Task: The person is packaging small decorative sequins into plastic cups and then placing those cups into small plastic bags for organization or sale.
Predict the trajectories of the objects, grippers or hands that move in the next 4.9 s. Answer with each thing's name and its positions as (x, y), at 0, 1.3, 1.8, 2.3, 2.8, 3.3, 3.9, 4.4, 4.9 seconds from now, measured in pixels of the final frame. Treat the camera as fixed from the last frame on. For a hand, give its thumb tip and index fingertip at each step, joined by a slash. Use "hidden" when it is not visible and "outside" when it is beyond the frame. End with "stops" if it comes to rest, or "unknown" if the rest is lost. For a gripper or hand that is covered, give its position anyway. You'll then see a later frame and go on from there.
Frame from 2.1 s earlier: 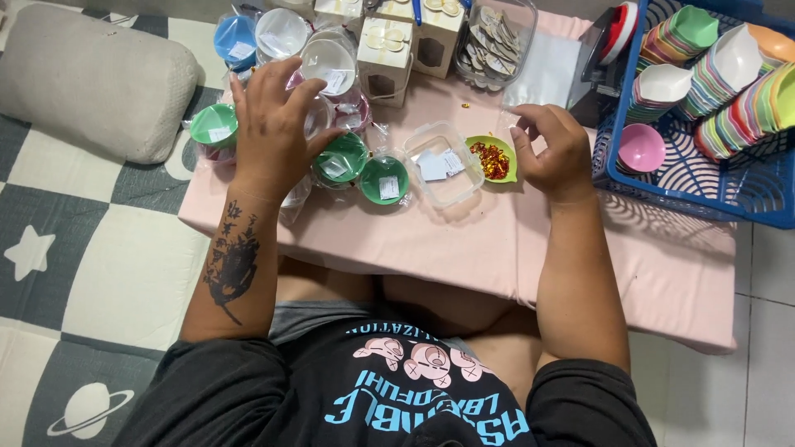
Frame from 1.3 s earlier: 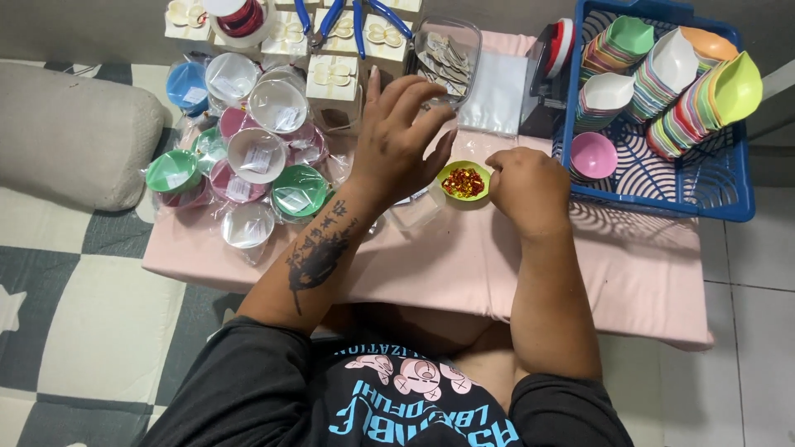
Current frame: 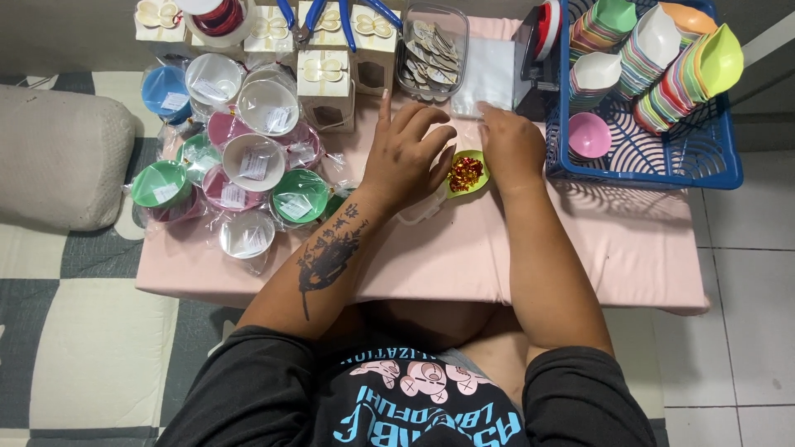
clear plastic bag: (484, 78) (471, 111) (459, 117) (452, 133) (409, 97) (431, 103) (430, 106) (441, 115) (438, 137)
left hand: (449, 146)/(448, 137) (445, 131)/(454, 125) (460, 147)/(445, 110) (452, 157)/(451, 152) (419, 108)/(422, 126) (431, 113)/(430, 120) (420, 109)/(432, 105) (408, 109)/(424, 103) (397, 106)/(420, 87)
right hand: (481, 126)/(481, 110) (462, 135)/(465, 116) (465, 133)/(463, 130) (475, 125)/(474, 129) (462, 149)/(456, 140) (455, 149)/(454, 119) (472, 125)/(461, 125) (450, 181)/(441, 134) (441, 159)/(437, 146)

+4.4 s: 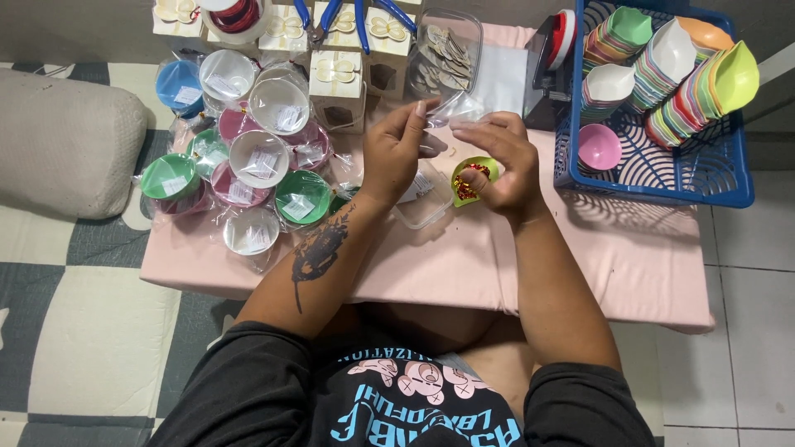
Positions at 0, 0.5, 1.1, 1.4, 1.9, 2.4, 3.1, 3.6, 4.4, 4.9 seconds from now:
clear plastic bag: (452, 114) (448, 136) (441, 117) (441, 127) (433, 120) (423, 119) (419, 117) (413, 119) stops
left hand: (419, 107)/(435, 101) (409, 103)/(432, 85) (426, 117)/(422, 70) (412, 108)/(439, 86) (400, 101)/(430, 79) (391, 108)/(403, 62) (413, 114)/(429, 76) (423, 119)/(428, 75) (416, 120)/(417, 77) (415, 120)/(417, 78)
right hand: (458, 181)/(451, 133) (450, 159)/(447, 146) (450, 171)/(433, 146) (439, 185)/(430, 133) (453, 177)/(425, 136) (443, 178)/(426, 140) (444, 184)/(433, 121) (451, 182)/(423, 145) (616, 156)/(630, 143) (620, 152)/(622, 154)

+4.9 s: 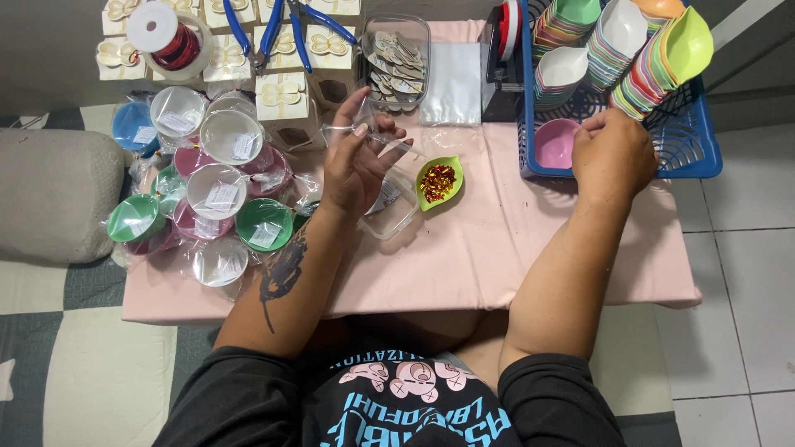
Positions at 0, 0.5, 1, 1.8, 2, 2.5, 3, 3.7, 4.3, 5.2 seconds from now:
small pink plastic cup: (556, 143) (562, 136) (567, 104) (432, 148) (424, 151) (385, 147) (414, 140) (390, 125) stops
clear plastic bag: (365, 130) (364, 131) (358, 129) (356, 131) (357, 131) (378, 134) (404, 131) stops
left hand: (365, 132)/(364, 89) (367, 131)/(366, 89) (351, 126)/(353, 86) (355, 142)/(342, 84) (366, 150)/(344, 84) (386, 153)/(340, 85) (367, 125)/(374, 87) (376, 125)/(372, 98) (394, 138)/(381, 100) (410, 176)/(385, 98)
right hand: (584, 134)/(587, 136) (599, 132)/(589, 129) (597, 99)/(593, 83) (461, 130)/(456, 120) (453, 132)/(449, 121) (434, 138)/(428, 120) (444, 131)/(459, 126) (457, 134)/(467, 110) (452, 136)/(464, 117) (441, 142)/(433, 118)

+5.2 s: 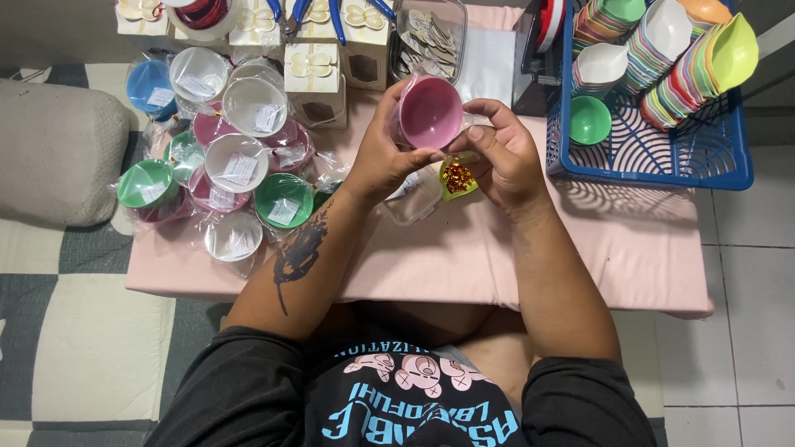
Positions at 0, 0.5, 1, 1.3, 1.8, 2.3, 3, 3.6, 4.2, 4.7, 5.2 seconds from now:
small pink plastic cup: (430, 113) (370, 85) (375, 87) (375, 87) (370, 86) (368, 85) (367, 84) (364, 78) (381, 81) (401, 88) (416, 99)
clear plastic bag: (434, 115) (370, 88) (375, 91) (375, 91) (370, 90) (368, 89) (367, 87) (373, 83) (393, 88) (405, 92) (420, 100)
small white paper label: hidden hidden hidden hidden (403, 171) (402, 174) (399, 183) (459, 121) (464, 117) (453, 110) (452, 116)
left hand: (442, 162)/(421, 79) (375, 115)/(367, 88) (382, 115)/(369, 86) (383, 113)/(368, 84) (377, 113)/(364, 84) (372, 111)/(362, 83) (370, 108)/(361, 78) (354, 107)/(389, 93) (354, 98)/(397, 76) (406, 118)/(387, 77) (433, 129)/(412, 83)
right hand: (475, 130)/(467, 105) (413, 183)/(407, 169) (404, 200)/(402, 176) (404, 192)/(405, 178) (415, 170)/(408, 164) (408, 178)/(411, 160) (413, 183)/(414, 178) (467, 133)/(475, 120) (465, 133)/(489, 120) (468, 124)/(469, 108) (468, 126)/(475, 115)

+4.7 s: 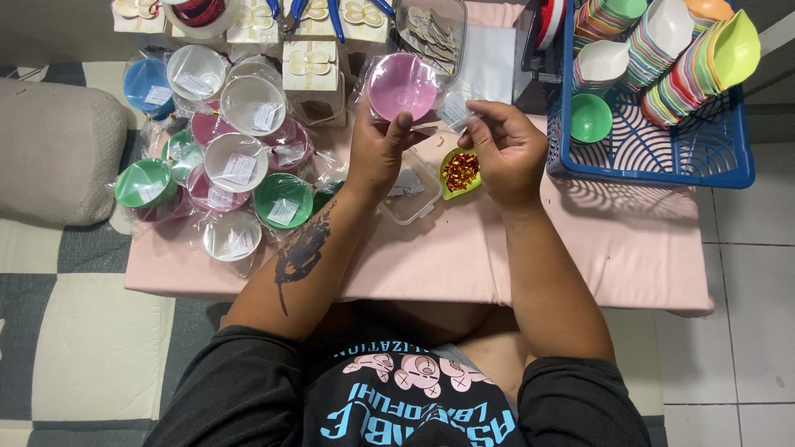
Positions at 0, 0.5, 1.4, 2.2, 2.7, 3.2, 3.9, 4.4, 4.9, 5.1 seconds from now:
small pink plastic cup: (401, 87) (417, 97) (421, 102) (426, 105) (428, 103) (429, 104) (429, 102) (429, 111) (422, 112) (421, 111)
clear plastic bag: (405, 91) (421, 98) (424, 104) (427, 106) (430, 105) (430, 105) (429, 105) (430, 112) stops
small white paper label: (453, 109) (453, 114) (443, 120) (442, 122) (441, 118) (435, 118) (436, 117) (436, 121) stops
left hand: (406, 117)/(387, 75) (434, 128)/(412, 81) (438, 133)/(411, 83) (443, 135)/(417, 81) (448, 137)/(419, 80) (447, 136)/(421, 80) (453, 147)/(414, 77) (452, 145)/(421, 79) (442, 131)/(424, 85) (436, 125)/(420, 82)
right hand: (469, 123)/(470, 107) (469, 125)/(476, 114) (454, 136)/(460, 116) (466, 130)/(471, 121) (473, 127)/(474, 118) (470, 127)/(470, 118) (466, 129)/(471, 123) (472, 132)/(482, 132) (459, 136)/(467, 133) (461, 137)/(473, 137)

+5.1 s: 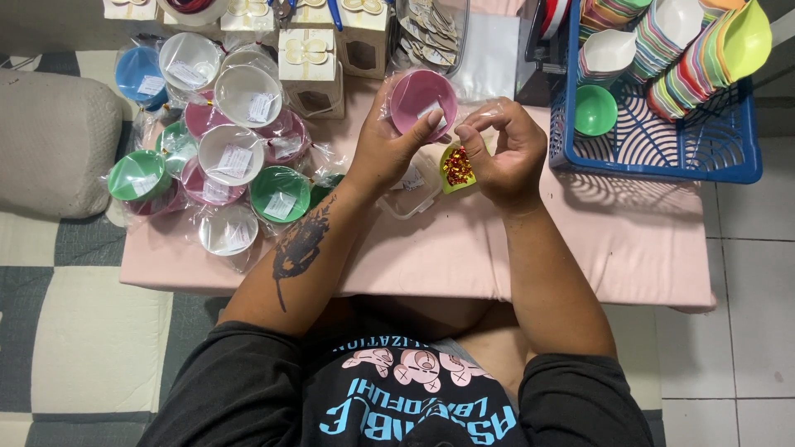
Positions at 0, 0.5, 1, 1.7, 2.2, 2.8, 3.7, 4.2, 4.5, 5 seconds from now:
small pink plastic cup: (422, 103) (423, 102) (431, 106) (435, 103) (431, 103) (427, 118) (429, 131) (430, 136) (418, 127) (424, 128)
clear plastic bag: (429, 104) (426, 102) (435, 106) (440, 102) (439, 102) (443, 115) (442, 126) (440, 130) (428, 126) (438, 123)
small white paper label: (431, 114) (430, 114) (438, 120) (437, 119) (434, 119) (431, 133) (426, 140) (426, 141) (413, 130) (418, 132)
left hand: (437, 118)/(421, 74) (439, 120)/(420, 75) (401, 88)/(417, 60) (410, 93)/(423, 65) (413, 95)/(416, 59) (459, 140)/(444, 77) (444, 136)/(446, 108) (448, 139)/(445, 111) (434, 126)/(432, 101) (441, 128)/(438, 97)
right hand: (463, 130)/(475, 131) (454, 124)/(454, 108) (462, 116)/(459, 107) (474, 110)/(467, 104) (479, 107)/(469, 106) (469, 119)/(461, 117) (455, 125)/(452, 123) (443, 138)/(448, 131) (442, 131)/(462, 107) (457, 128)/(454, 113)

